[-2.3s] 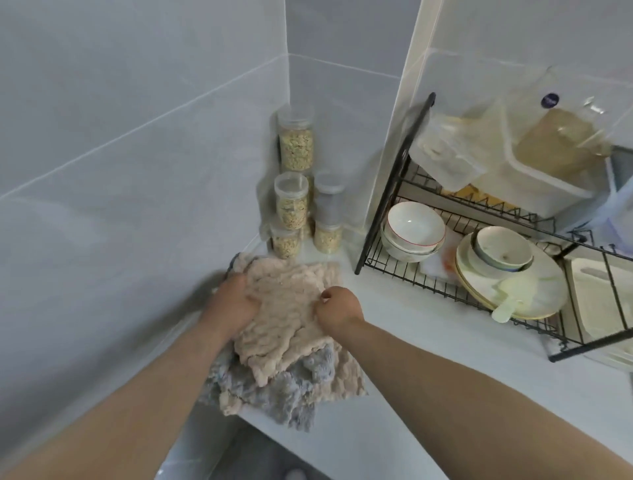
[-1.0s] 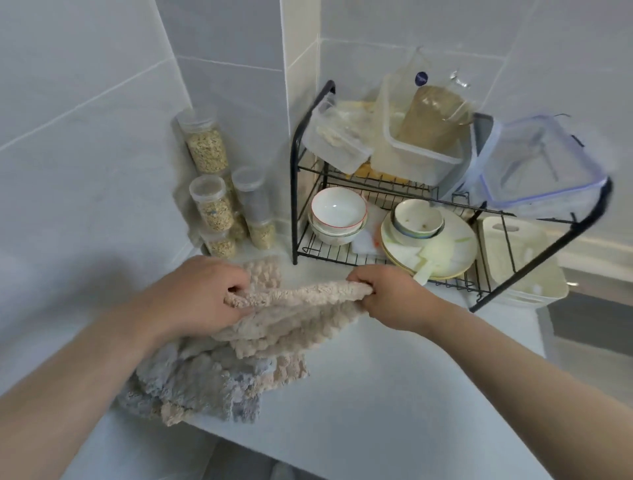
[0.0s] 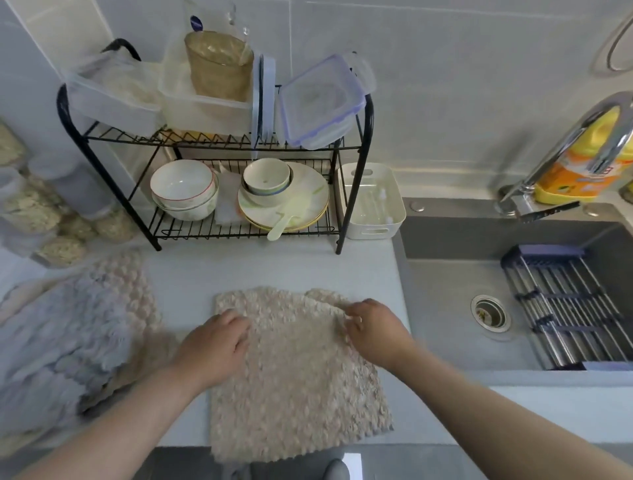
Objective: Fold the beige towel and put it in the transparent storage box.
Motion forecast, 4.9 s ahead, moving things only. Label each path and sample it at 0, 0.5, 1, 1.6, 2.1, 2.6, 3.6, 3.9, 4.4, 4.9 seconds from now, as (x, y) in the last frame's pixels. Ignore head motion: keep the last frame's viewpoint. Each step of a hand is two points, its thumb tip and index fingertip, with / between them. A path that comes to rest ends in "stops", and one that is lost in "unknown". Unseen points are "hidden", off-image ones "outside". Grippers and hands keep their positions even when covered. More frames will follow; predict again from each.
beige towel: (295, 374) (291, 344) (292, 342) (290, 360) (294, 362) (337, 333) (287, 327) (300, 331) (280, 318) (245, 285)
left hand: (249, 336)/(246, 336) (240, 280)/(233, 268) (235, 282)/(238, 281) (202, 405)/(216, 391) (269, 385)/(265, 346) (326, 355)/(318, 303) (220, 334)/(214, 318) (279, 333)/(263, 269) (266, 326)/(275, 299) (197, 271)/(221, 268)
right hand: (342, 317)/(344, 319) (344, 271)/(347, 270) (360, 279)/(353, 276) (372, 384)/(361, 376) (362, 352)/(373, 347) (388, 319)/(391, 319) (311, 326)/(326, 334) (318, 330)/(313, 305) (320, 323)/(309, 317) (291, 296)/(269, 273)

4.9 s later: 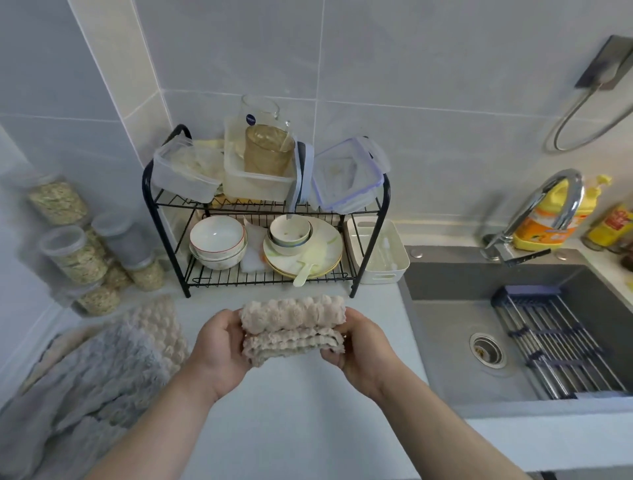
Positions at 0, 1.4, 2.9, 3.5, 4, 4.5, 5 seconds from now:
beige towel: (294, 327) hidden outside outside outside outside outside
left hand: (252, 315)/(272, 312) outside outside outside outside outside outside

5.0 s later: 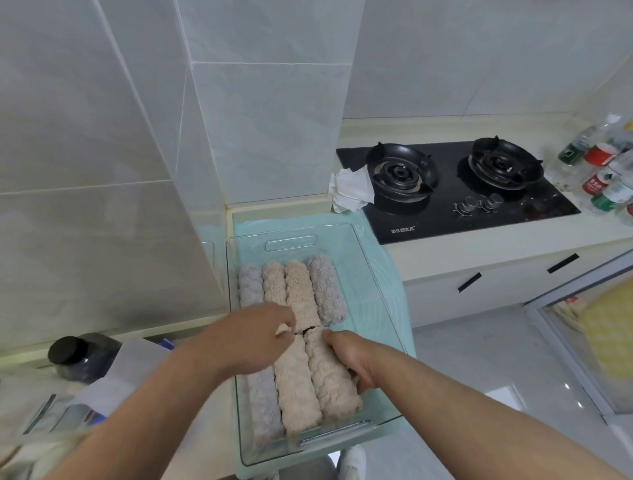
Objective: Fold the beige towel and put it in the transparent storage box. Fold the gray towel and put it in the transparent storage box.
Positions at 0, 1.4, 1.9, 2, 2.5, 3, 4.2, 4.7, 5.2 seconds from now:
beige towel: (330, 376) (349, 371) (349, 371) (349, 371) hidden hidden hidden hidden hidden
left hand: (296, 327)/(300, 318) (190, 354)/(221, 353) unknown
right hand: (330, 332)/(320, 362) (313, 326)/(309, 297) outside unknown

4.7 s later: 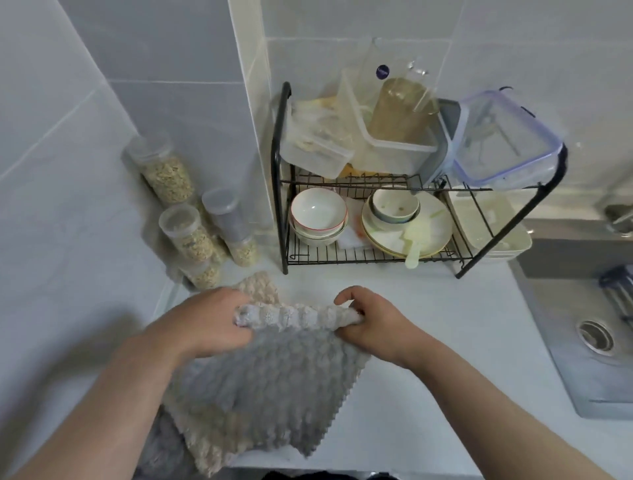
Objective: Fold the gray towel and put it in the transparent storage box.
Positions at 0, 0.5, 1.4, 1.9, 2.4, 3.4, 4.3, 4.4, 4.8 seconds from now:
gray towel: (282, 371) (470, 309) (421, 373) (440, 388) (435, 402) (479, 364) (431, 359) (434, 360) (518, 399)
left hand: (252, 325)/(244, 318) (395, 306)/(404, 315) (369, 300)/(367, 289) (371, 377)/(378, 375) (380, 442)/(379, 445) (454, 366)/(424, 317) (336, 380)/(321, 353) (346, 383)/(325, 355) (522, 393)/(504, 364)
right hand: (339, 328)/(336, 312) (549, 321)/(546, 321) (482, 310)/(477, 302) (525, 384)/(516, 378) (532, 438)/(528, 435) (548, 347)/(542, 339) (455, 365)/(465, 379) (460, 363)/(467, 364) (542, 387)/(529, 353)

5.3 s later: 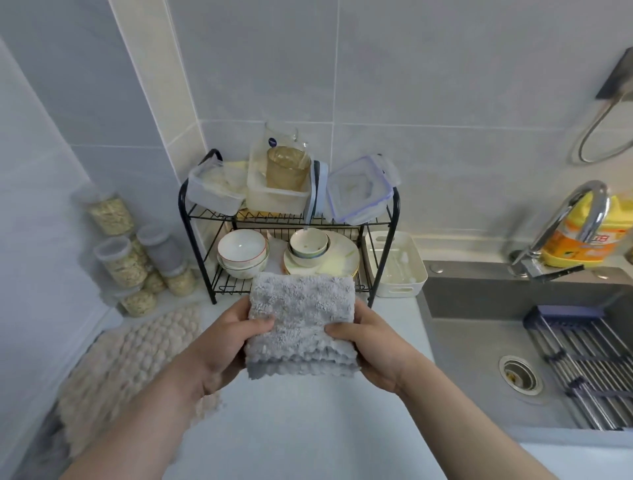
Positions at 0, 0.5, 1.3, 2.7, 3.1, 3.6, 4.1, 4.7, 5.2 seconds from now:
gray towel: (302, 325) (237, 318) outside hidden hidden hidden outside hidden hidden
left hand: (278, 321)/(283, 301) (251, 306)/(249, 294) outside unknown
right hand: (325, 333)/(317, 302) (287, 300)/(284, 312) outside unknown

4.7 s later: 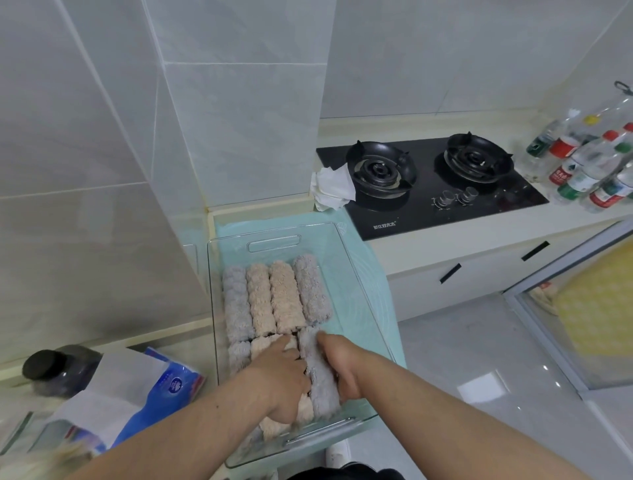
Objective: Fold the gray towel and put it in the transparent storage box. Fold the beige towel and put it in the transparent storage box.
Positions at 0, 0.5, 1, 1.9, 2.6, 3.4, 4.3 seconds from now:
beige towel: (300, 394) (305, 385) (311, 384) (369, 388) hidden hidden hidden
gray towel: (319, 374) (330, 375) (335, 373) (398, 371) hidden hidden hidden
left hand: (284, 395)/(302, 381) (283, 383)/(287, 359) (298, 366)/(296, 346) (243, 303)/(259, 285) unknown
right hand: (314, 338)/(299, 369) (325, 342)/(317, 346) (331, 340)/(331, 345) (320, 239)/(312, 244) unknown

